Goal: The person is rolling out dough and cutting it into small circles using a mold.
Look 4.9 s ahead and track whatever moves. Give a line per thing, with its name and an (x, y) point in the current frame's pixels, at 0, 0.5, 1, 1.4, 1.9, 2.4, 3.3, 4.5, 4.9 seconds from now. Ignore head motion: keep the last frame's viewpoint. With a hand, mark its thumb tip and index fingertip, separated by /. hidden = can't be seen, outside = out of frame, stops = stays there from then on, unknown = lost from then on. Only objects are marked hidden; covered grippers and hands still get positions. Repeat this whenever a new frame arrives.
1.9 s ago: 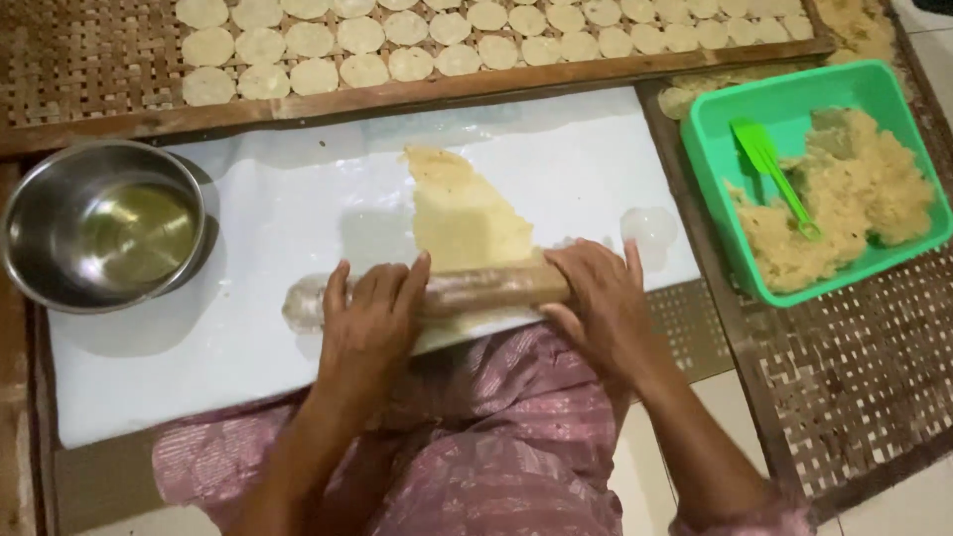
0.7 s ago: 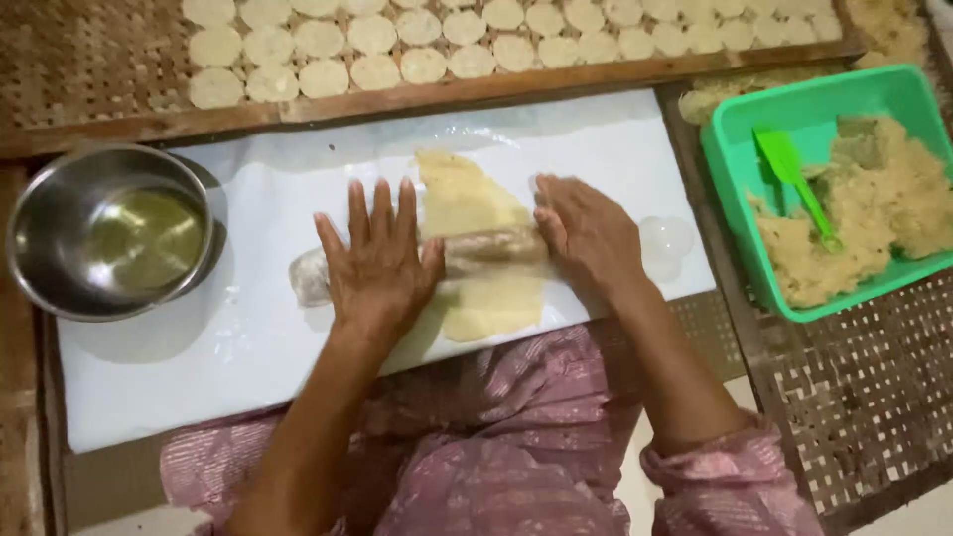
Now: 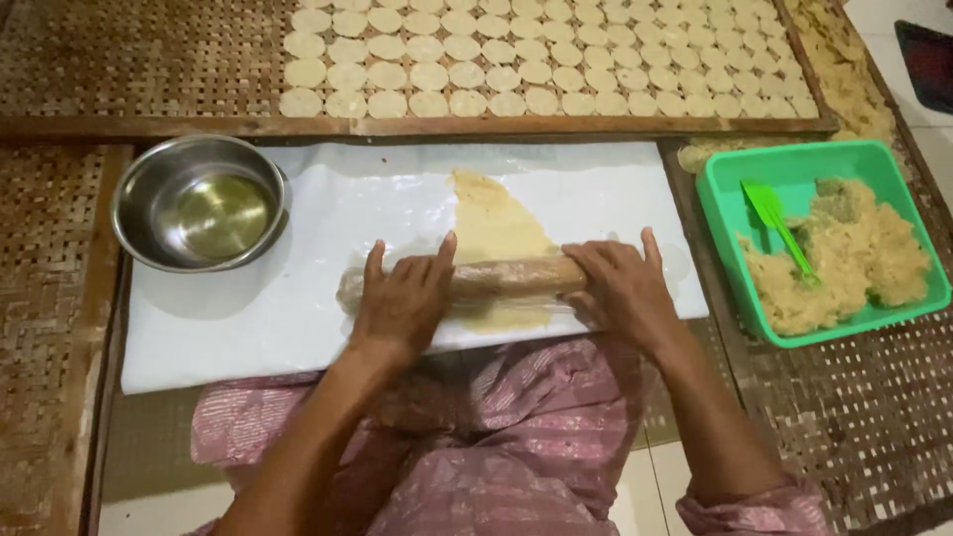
plastic-wrapped wooden rolling pin: (488, 278) (478, 202) (470, 174) (475, 174) (470, 230) (473, 250) (472, 271) (474, 289) (463, 214)
left hand: (431, 295)/(445, 237) (461, 202)/(441, 137) (455, 139)/(440, 71) (452, 128)/(440, 62) (437, 223)/(430, 185) (442, 207)/(423, 152) (439, 251)/(419, 208) (447, 277)/(426, 221) (419, 131)/(406, 80)
right hand: (570, 300)/(569, 249) (552, 185)/(558, 150) (553, 127)/(552, 82) (546, 122)/(554, 77) (569, 195)/(560, 183) (541, 188)/(531, 159) (548, 225)/(538, 187) (558, 250)/(553, 211) (507, 122)/(511, 105)

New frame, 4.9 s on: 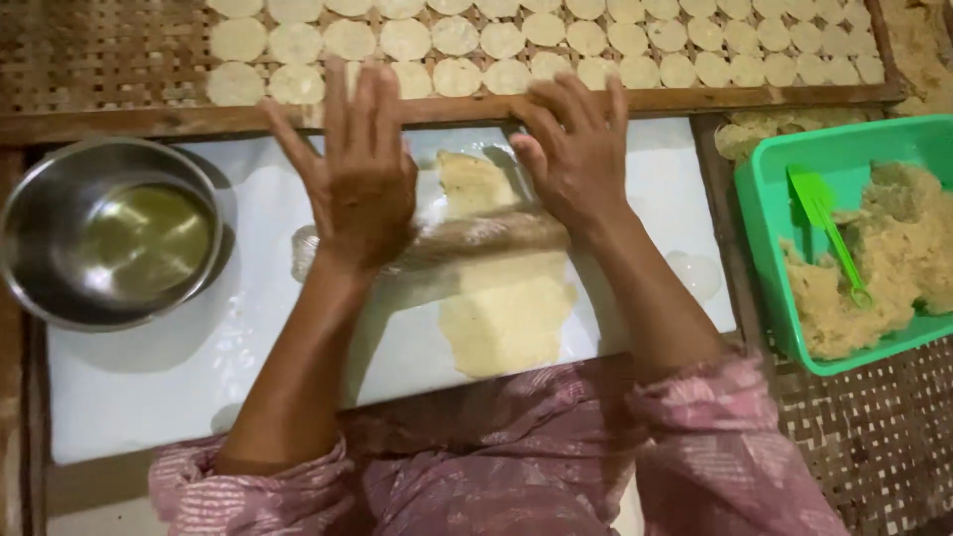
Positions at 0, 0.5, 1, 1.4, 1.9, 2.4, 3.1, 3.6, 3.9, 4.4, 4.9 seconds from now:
plastic-wrapped wooden rolling pin: (459, 240) (467, 256) (486, 300) (488, 321) (505, 342) (676, 303) (685, 248) stops
small translucent plastic cup mold: (695, 277) (695, 277) (695, 277) (695, 277) (695, 277) (712, 265) (736, 248) (719, 239) (738, 192) (484, 206) (481, 204)
left hand: (402, 145)/(384, 81) (436, 213)/(419, 129) (467, 294)/(431, 236) (474, 340)/(443, 277) (476, 347)/(444, 270) (396, 313)/(354, 243) (357, 246)/(342, 169) (341, 237)/(327, 175) (352, 245)/(333, 185) (356, 250)/(331, 190) (362, 257)/(340, 195)
right hand: (515, 134)/(519, 105) (523, 173)/(522, 110) (557, 252)/(555, 201) (561, 301)/(573, 244) (545, 368)/(535, 317) (675, 370)/(740, 318) (727, 282)/(765, 248) (739, 275)/(725, 224) (730, 231)/(738, 163) (485, 249)/(449, 197) (487, 234)/(452, 185)

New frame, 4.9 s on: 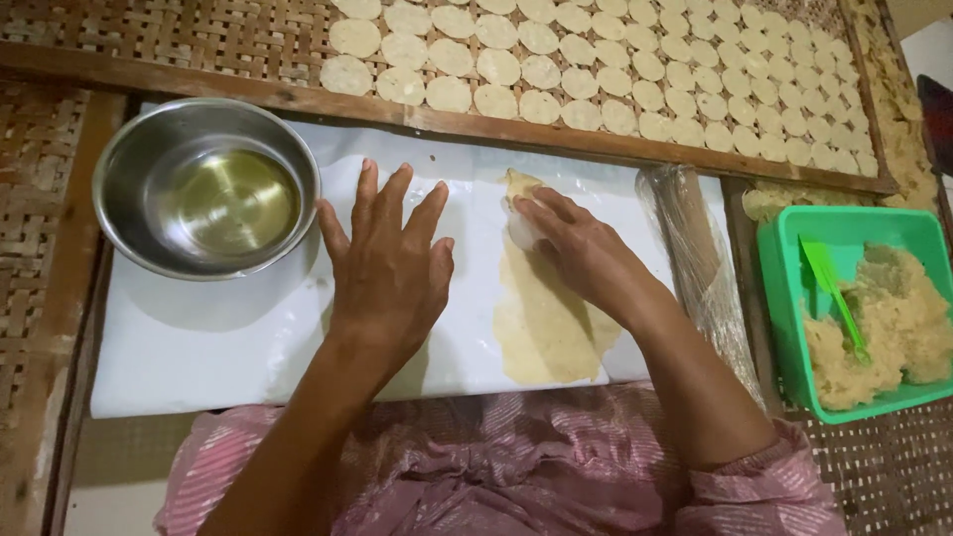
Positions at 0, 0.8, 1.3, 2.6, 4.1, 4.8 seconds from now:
small translucent plastic cup mold: (526, 228) (521, 230) (519, 228) (519, 227) (562, 238) (559, 238)
left hand: (444, 250)/(437, 191) (450, 267)/(445, 216) (444, 282)/(442, 237) (450, 284)/(448, 240) (457, 285)/(456, 240) (452, 293)/(451, 246)
right hand: (543, 250)/(519, 202) (542, 255)/(519, 205) (542, 251)/(517, 201) (543, 250)/(523, 197) (580, 259)/(576, 207) (580, 256)/(570, 206)

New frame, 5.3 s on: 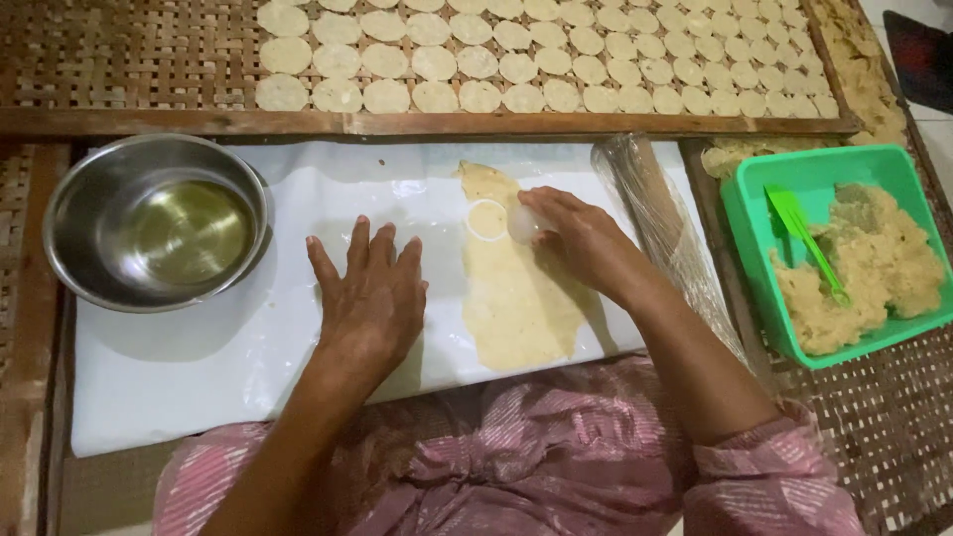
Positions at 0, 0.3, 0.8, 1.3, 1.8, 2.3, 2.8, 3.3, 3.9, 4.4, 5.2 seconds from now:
small translucent plastic cup mold: (526, 223) (526, 220) (528, 223) (598, 173) (557, 207) (526, 222) (527, 219) (533, 211) (506, 251) (480, 251) (485, 253)
right hand: (539, 242)/(518, 194) (538, 240)/(523, 190) (543, 242)/(524, 193) (605, 190)/(611, 140) (566, 218)/(567, 168) (535, 243)/(521, 190) (536, 237)/(520, 189) (545, 229)/(531, 187) (517, 271)/(500, 218) (487, 272)/(471, 220) (495, 275)/(475, 223)

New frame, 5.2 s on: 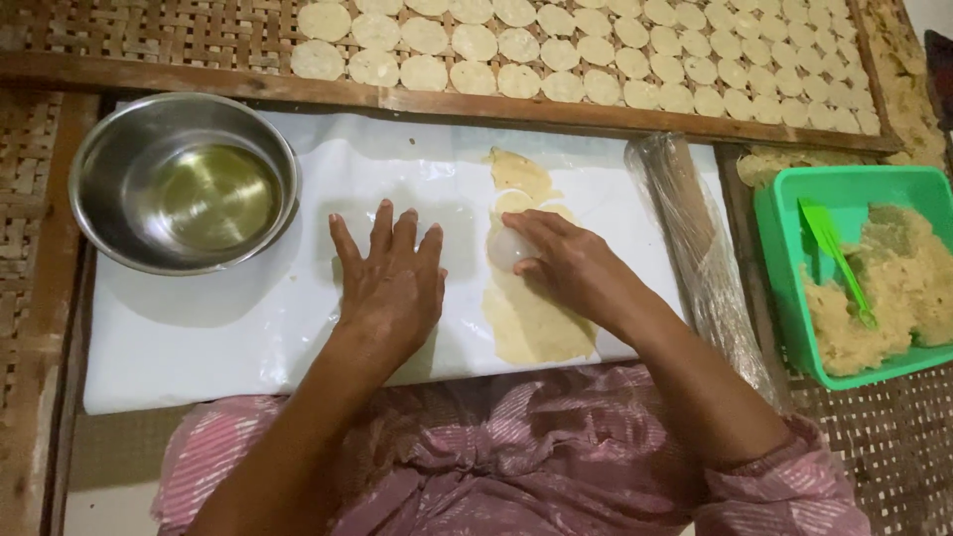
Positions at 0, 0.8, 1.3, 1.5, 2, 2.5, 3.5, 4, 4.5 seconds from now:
small translucent plastic cup mold: (512, 246) (508, 246) (507, 247) (515, 242) (590, 242) (557, 252) stops
right hand: (521, 268)/(505, 213) (522, 274)/(502, 219) (524, 274)/(493, 225) (527, 266)/(499, 214) (595, 264)/(589, 208) (566, 278)/(554, 222) stops

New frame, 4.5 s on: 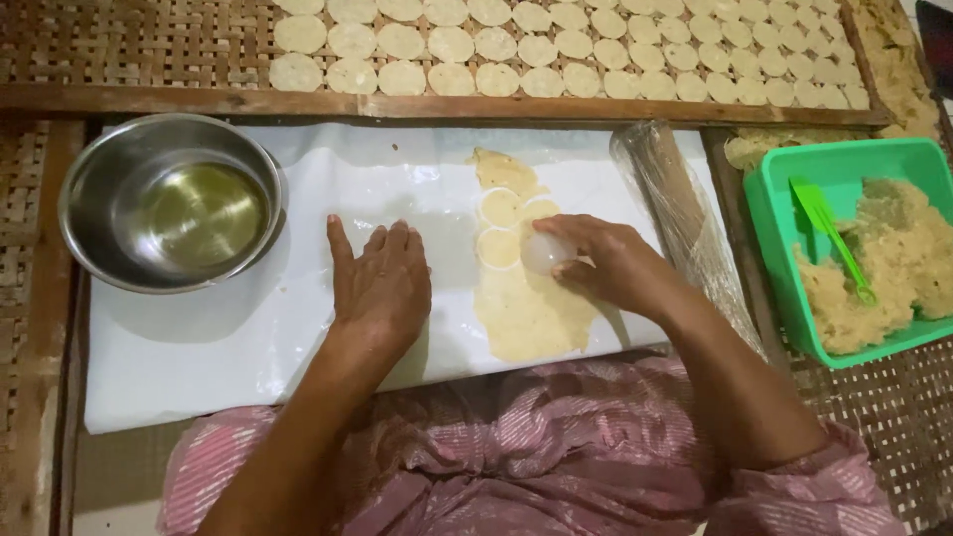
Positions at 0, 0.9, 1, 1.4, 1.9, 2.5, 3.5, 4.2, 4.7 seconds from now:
small translucent plastic cup mold: (548, 250) (539, 255) (541, 254) (621, 201) (580, 245) (504, 288) stops
right hand: (555, 279)/(536, 225) (550, 273)/(528, 226) (552, 278)/(529, 230) (623, 227)/(628, 173) (587, 264)/(581, 205) (515, 316)/(489, 260) (515, 310)/(486, 262) (510, 314)/(498, 255) (510, 315)/(489, 256)

